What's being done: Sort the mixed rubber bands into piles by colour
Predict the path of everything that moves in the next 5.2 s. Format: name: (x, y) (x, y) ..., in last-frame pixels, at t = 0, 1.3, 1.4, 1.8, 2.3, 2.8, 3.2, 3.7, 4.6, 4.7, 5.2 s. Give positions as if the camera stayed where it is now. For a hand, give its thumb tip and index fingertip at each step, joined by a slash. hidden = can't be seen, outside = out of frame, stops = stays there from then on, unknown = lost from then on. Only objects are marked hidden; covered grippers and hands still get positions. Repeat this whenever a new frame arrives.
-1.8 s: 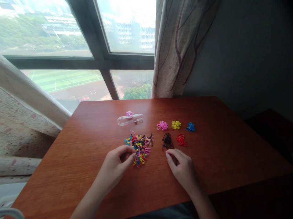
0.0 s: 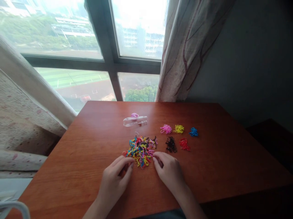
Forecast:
red rubber band: hidden hidden hidden hidden (145, 167) (144, 170) (145, 171) (145, 175) (147, 174) (147, 174) (185, 145)
left hand: (131, 164)/(135, 164) (137, 168)/(138, 170) (137, 168)/(137, 171) (137, 169)/(139, 168) (140, 173)/(143, 172) (140, 173)/(144, 172) (137, 172)/(141, 173) (138, 173)/(141, 173) (141, 177)/(143, 178) (142, 177)/(145, 178) (143, 176)/(147, 174)
right hand: (156, 158)/(152, 158) (154, 165)/(151, 168) (154, 166)/(151, 169) (153, 163)/(148, 160) (152, 167)/(148, 168) (149, 171)/(144, 169) (151, 170)/(146, 169) (152, 169)/(147, 169) (152, 175)/(148, 174) (152, 175)/(148, 177) (190, 146)/(188, 146)

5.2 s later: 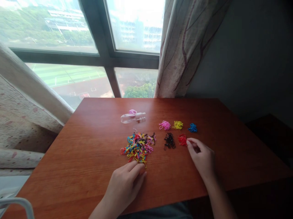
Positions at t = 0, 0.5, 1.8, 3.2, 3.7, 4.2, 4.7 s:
yellow rubber band: (144, 164) (145, 167) (175, 121) hidden hidden hidden hidden
blue rubber band: hidden hidden (139, 166) (139, 166) (139, 166) (140, 167) (172, 144)
left hand: (142, 172)/(145, 170) (142, 171)/(143, 171) (172, 125)/(174, 125) (152, 140)/(155, 142) (135, 162)/(139, 162) stops
right hand: (189, 142)/(187, 142) (186, 145)/(184, 143) (164, 164)/(158, 163) (162, 164)/(158, 164) (145, 166)/(140, 162) (146, 166)/(142, 169) (177, 146)/(175, 146)

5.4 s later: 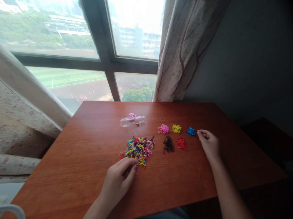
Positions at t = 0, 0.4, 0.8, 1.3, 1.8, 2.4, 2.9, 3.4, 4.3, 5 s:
pink rubber band: (137, 172) (138, 172) (138, 172) (155, 149) (161, 150) (164, 128) (163, 126) hidden hidden hidden
red rubber band: hidden hidden hidden hidden hidden hidden hidden hidden (145, 166) (164, 154)
left hand: (135, 165)/(138, 165) (134, 174)/(135, 172) (134, 174)/(136, 176) (151, 149)/(152, 151) (159, 145)/(160, 145) (161, 132)/(161, 133) (160, 127)/(161, 128) (140, 154)/(140, 157) (133, 165)/(134, 165) (133, 167)/(136, 168)
right hand: (199, 132)/(198, 132) (176, 154)/(174, 153) (170, 159)/(167, 160) (168, 159)/(164, 160) (168, 161)/(163, 160) (168, 160)/(163, 160) (169, 160)/(164, 160) (167, 160)/(163, 161) (148, 167)/(147, 171) (166, 158)/(163, 160)

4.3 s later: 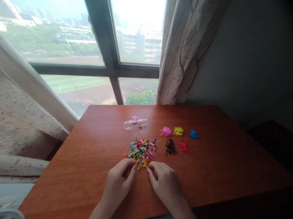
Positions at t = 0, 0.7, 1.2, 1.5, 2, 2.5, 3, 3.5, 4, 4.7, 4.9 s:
red rubber band: (147, 168) (166, 157) (187, 149) hidden hidden hidden hidden hidden hidden hidden hidden
yellow rubber band: hidden hidden hidden hidden hidden hidden (141, 168) (141, 170) (140, 169) (174, 131) (180, 128)
left hand: (136, 166)/(137, 167) (136, 169)/(139, 170) (137, 170)/(140, 169) (137, 170)/(140, 170) (137, 170)/(140, 169) (138, 169)/(139, 172) (137, 170)/(138, 172) (137, 171)/(139, 171) (136, 169)/(138, 171) (172, 133)/(172, 134) (177, 127)/(179, 129)
right hand: (151, 169)/(150, 173) (168, 160)/(166, 163) (190, 149)/(190, 150) (185, 155)/(183, 155) (157, 168)/(153, 170) stops

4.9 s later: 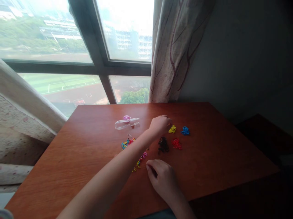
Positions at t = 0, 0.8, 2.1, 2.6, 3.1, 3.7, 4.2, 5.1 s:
blue rubber band: hidden hidden hidden hidden hidden (144, 166) (167, 153) (190, 130)
left hand: (170, 126)/(171, 127) (139, 146)/(141, 148) (130, 163)/(132, 163) stops
right hand: (151, 166)/(146, 168) (149, 168)/(145, 170) (144, 162)/(141, 163) (145, 162)/(142, 165) (145, 162)/(142, 164) (148, 166)/(146, 169) (169, 156)/(169, 158) (191, 131)/(191, 131)

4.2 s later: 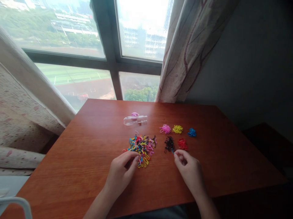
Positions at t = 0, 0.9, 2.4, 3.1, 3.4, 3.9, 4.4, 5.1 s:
blue rubber band: (173, 152) (196, 132) hidden hidden hidden hidden hidden hidden
pink rubber band: hidden hidden (139, 163) (140, 163) (140, 163) (139, 162) (140, 171) (131, 183)
left hand: (138, 158)/(140, 159) (138, 158)/(140, 159) (137, 158)/(139, 160) (137, 167)/(140, 167) (137, 165)/(139, 164) (136, 164)/(137, 165) (136, 167)/(136, 171) (134, 164)/(135, 165)
right hand: (176, 154)/(174, 157) (198, 133)/(197, 132) (167, 155)/(164, 157) (161, 160)/(158, 161) stops

